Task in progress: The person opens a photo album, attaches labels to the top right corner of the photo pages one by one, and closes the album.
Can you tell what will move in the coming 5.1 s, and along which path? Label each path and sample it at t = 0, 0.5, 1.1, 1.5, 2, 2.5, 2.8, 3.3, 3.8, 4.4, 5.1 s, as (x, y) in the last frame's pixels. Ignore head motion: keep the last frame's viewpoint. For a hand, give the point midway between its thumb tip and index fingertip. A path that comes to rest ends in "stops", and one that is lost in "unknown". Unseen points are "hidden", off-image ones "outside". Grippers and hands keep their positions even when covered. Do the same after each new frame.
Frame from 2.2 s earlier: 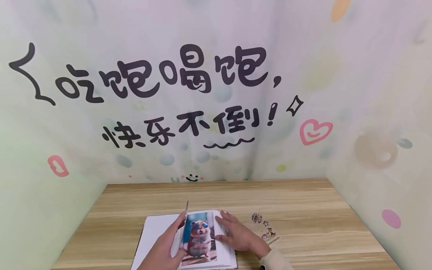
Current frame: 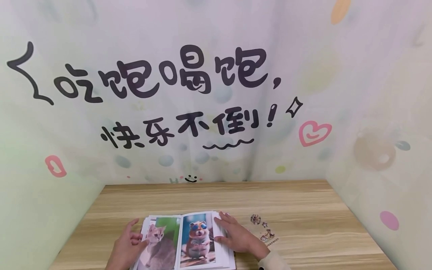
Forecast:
clear sticker sheet: (262, 232) (262, 232) (262, 232) (262, 232) (255, 236) (255, 236) (255, 235) (255, 236) (254, 235) (256, 233) (253, 234)
small cartoon sticker: (255, 219) (255, 219) (255, 219) (255, 219) (255, 219) (255, 219) (254, 220) (255, 220) (256, 219) (257, 214) (249, 211)
left hand: (143, 229) (144, 232) (145, 234) (145, 234) (145, 235) (146, 234) (146, 232) (151, 226) (160, 222) (174, 221) (206, 220)

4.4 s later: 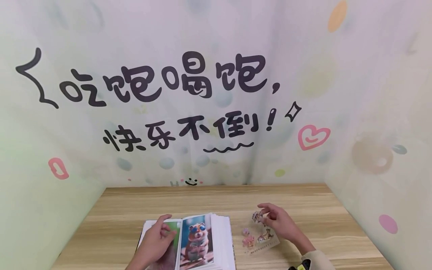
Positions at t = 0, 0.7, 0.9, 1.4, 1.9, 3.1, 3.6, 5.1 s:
clear sticker sheet: (256, 233) (252, 231) (248, 237) (238, 243) (234, 246) (228, 250) stops
small cartoon sticker: (257, 217) (249, 213) (243, 217) (230, 224) (228, 225) (221, 229) (220, 230) (225, 225)
left hand: (174, 223) (206, 222) (214, 220) (223, 220) (220, 222) (218, 220) (218, 221) (219, 223)
right hand: (258, 212) (251, 208) (247, 211) (234, 217) (231, 218) (219, 227) (219, 227) (223, 224)

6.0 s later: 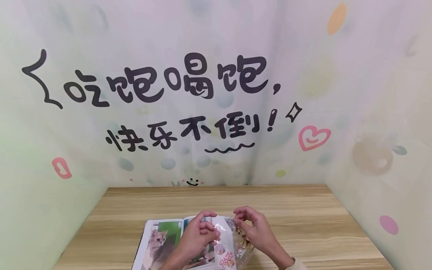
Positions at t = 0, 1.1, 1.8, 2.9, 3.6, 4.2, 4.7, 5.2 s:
clear sticker sheet: (231, 246) (233, 248) (242, 247) (260, 250) stops
small cartoon sticker: (233, 223) (238, 218) (238, 216) (239, 211) (239, 216) (240, 215) (238, 216) (235, 217)
left hand: (218, 224) (220, 228) (230, 229) (245, 232) (243, 228) (229, 214) (214, 212) (197, 213)
right hand: (233, 217) (243, 211) (243, 211) (243, 214) (243, 213) (243, 211) (241, 212) (237, 214)

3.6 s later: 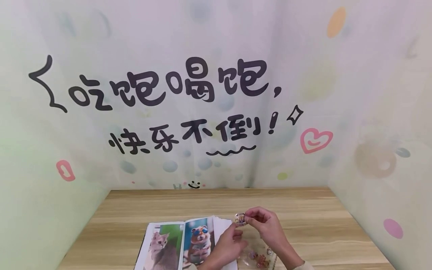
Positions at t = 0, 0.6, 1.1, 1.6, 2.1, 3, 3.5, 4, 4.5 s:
small cartoon sticker: (240, 219) (241, 217) (239, 218) (236, 220) (228, 221) (216, 216) (203, 211) (192, 210) (183, 210)
left hand: (244, 231) (230, 217) (215, 215) (198, 216) (185, 222) (170, 238) (174, 248) (176, 250) (177, 250)
right hand: (244, 216) (244, 214) (242, 215) (238, 217) (231, 218) (219, 212) (206, 207) (194, 206) (185, 207)

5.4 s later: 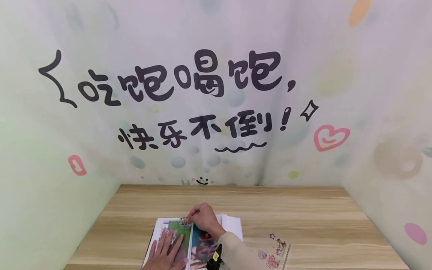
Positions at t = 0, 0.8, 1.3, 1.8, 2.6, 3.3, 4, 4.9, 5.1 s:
right hand: (187, 220) (186, 223) (185, 223) (187, 221) (187, 222) (188, 221) (206, 218) (242, 224) (251, 224)

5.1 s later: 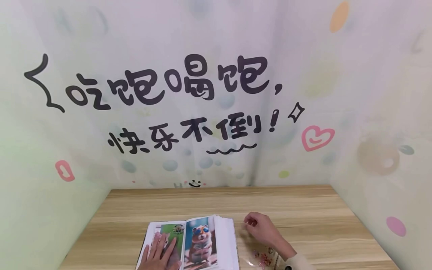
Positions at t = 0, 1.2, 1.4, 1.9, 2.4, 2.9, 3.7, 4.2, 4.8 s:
clear sticker sheet: (261, 256) (259, 248) (259, 247) (259, 247) (257, 247) (258, 246) (259, 230) (252, 225) (244, 233)
left hand: (178, 251) (177, 249) (177, 248) (178, 247) (179, 245) (188, 236) (222, 226) (232, 221) (230, 223)
right hand: (243, 224) (262, 232) (262, 232) (262, 232) (262, 232) (263, 225) (258, 210) (253, 210) (245, 217)

